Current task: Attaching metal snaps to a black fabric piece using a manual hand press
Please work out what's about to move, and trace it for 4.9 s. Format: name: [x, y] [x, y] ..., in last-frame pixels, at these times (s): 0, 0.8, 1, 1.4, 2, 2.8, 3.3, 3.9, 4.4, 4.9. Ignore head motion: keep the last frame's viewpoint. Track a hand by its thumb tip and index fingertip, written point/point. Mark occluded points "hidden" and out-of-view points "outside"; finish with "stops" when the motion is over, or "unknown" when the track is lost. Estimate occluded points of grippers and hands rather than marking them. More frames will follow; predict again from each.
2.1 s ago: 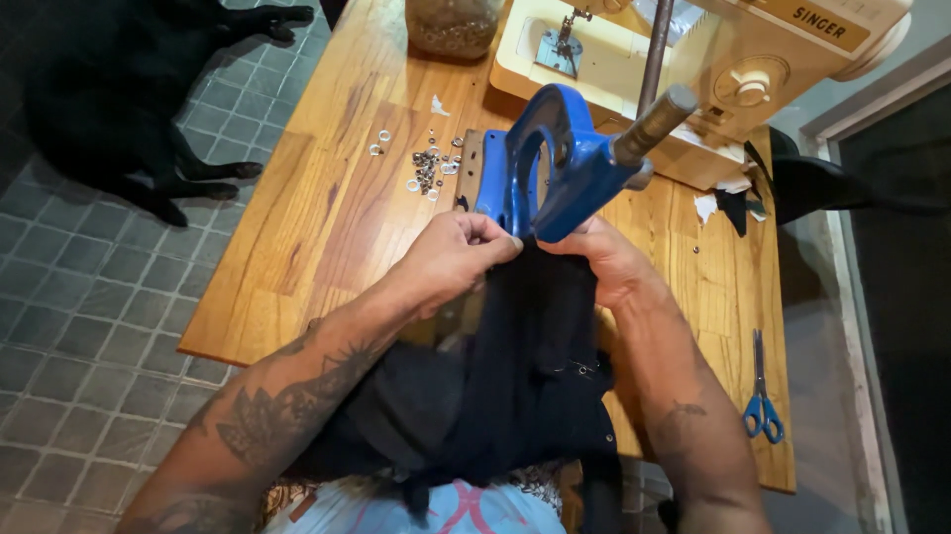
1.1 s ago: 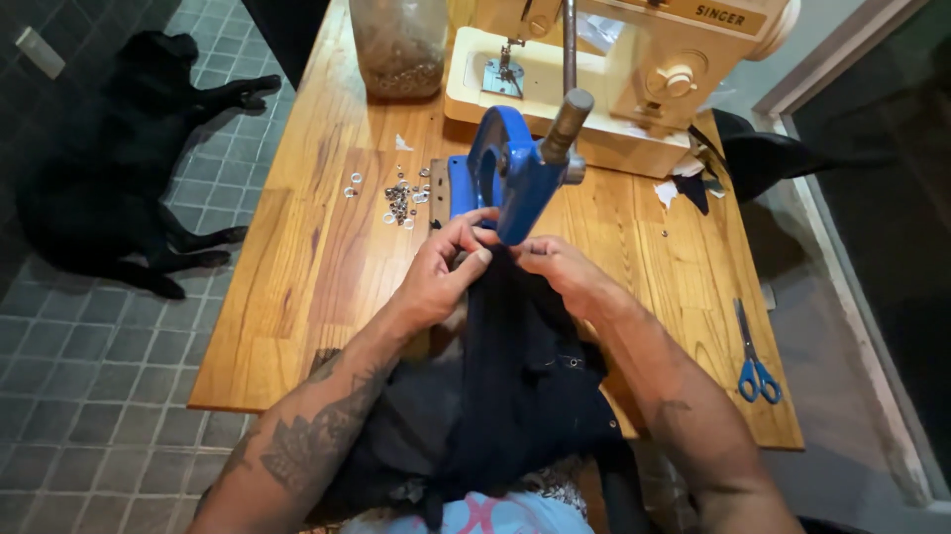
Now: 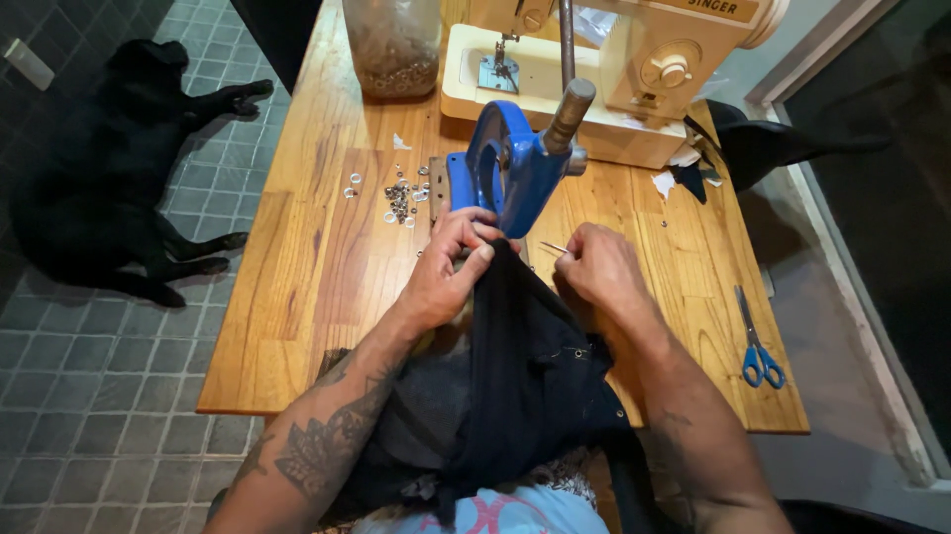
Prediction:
small silver scissors: [557, 249] [541, 266] [548, 283] [550, 261] [553, 254] [550, 246] [548, 254] [536, 278] [564, 246] [551, 249]
right hand: [566, 261]/[573, 258] [554, 288]/[538, 242] [549, 309]/[531, 265] [555, 271]/[540, 266] [553, 258]/[538, 254] [549, 239]/[533, 251] [548, 255]/[530, 259] [524, 299]/[516, 271] [556, 271]/[549, 245] [556, 264]/[540, 248]

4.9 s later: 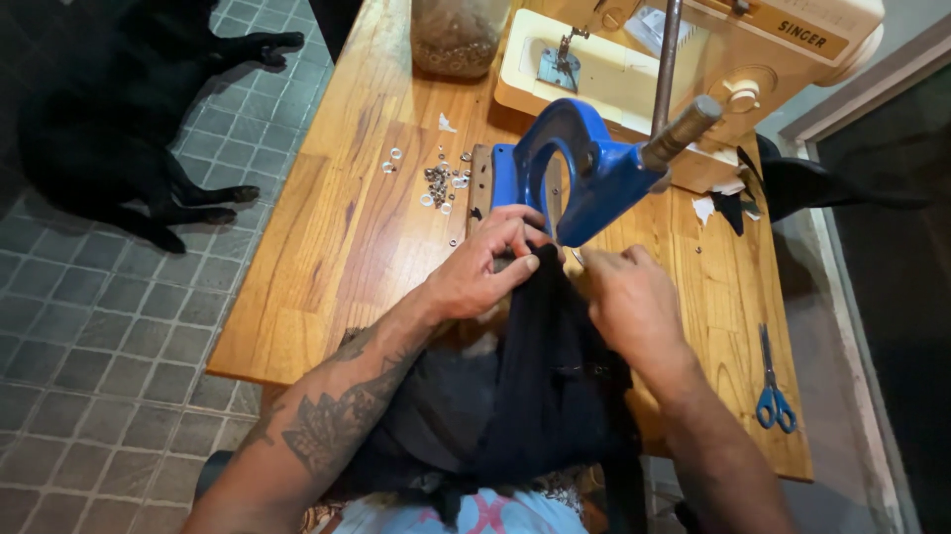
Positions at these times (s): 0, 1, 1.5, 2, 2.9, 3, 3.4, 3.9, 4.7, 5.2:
black fabric garment: [508, 395] [506, 402] [511, 400] [502, 415] [528, 391] [536, 382] [534, 386] [527, 394] stops
small silver scissors: [580, 260] [587, 279] stops
hand press lever with blue grip: [670, 39] [670, 39] [673, 44] [726, 88] outside outside [926, 307] [870, 323] [815, 293] [890, 157]
left hand: [540, 266]/[526, 265] [537, 266]/[526, 268] [535, 259]/[513, 266] [533, 260]/[514, 269] [531, 261]/[536, 248] [532, 262]/[539, 245] [534, 271]/[539, 249] [536, 272]/[541, 253] [541, 276]/[542, 254] [550, 293]/[544, 253]
right hand: [593, 278]/[579, 259] [558, 268]/[561, 288] outside unknown

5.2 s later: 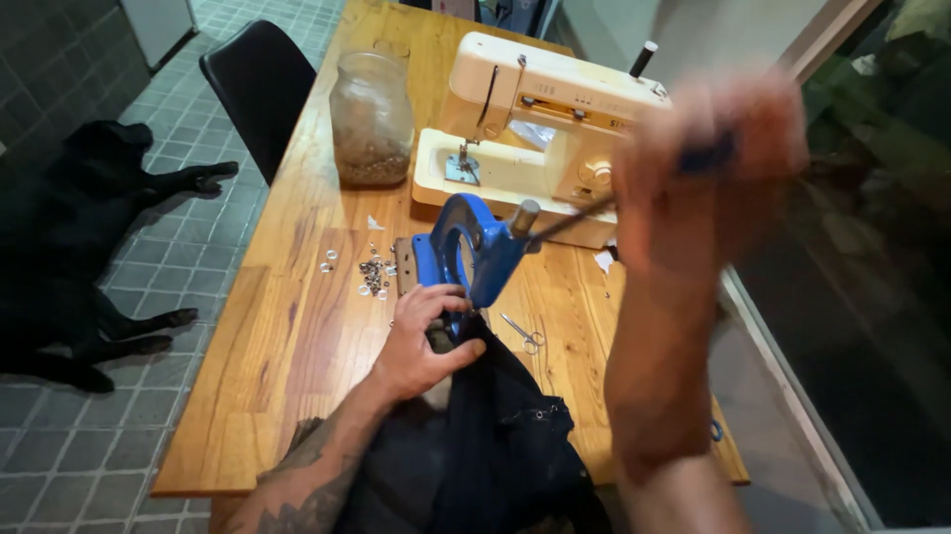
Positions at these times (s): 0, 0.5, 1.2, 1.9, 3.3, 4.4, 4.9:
black fabric garment: [473, 438] [466, 441] [467, 456] [472, 477] [509, 426] [452, 455] [446, 467]
hand press lever with blue grip: [602, 205] [515, 129] stops
left hand: [481, 345]/[470, 312] [473, 338]/[467, 308] [479, 382]/[457, 368] [450, 444]/[431, 464] [475, 311]/[474, 321] [512, 357]/[514, 349] [512, 368]/[512, 367]
right hand: [744, 113]/[697, 124] [517, 125]/[510, 103] [475, 310]/[476, 300] [477, 401]/[453, 376] [619, 319]/[619, 321] [569, 345]/[562, 345] [528, 369]/[518, 343]

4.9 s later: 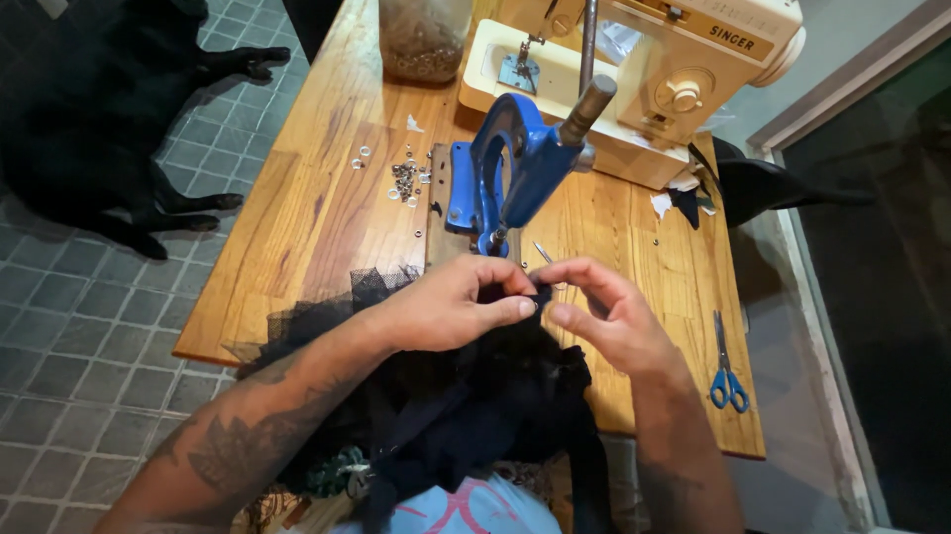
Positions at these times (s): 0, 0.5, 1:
left hand: [533, 307]/[534, 305] [516, 307]/[514, 307] [530, 307]/[527, 307]
right hand: [551, 311]/[545, 281] [552, 320]/[562, 309] [526, 321]/[529, 290]

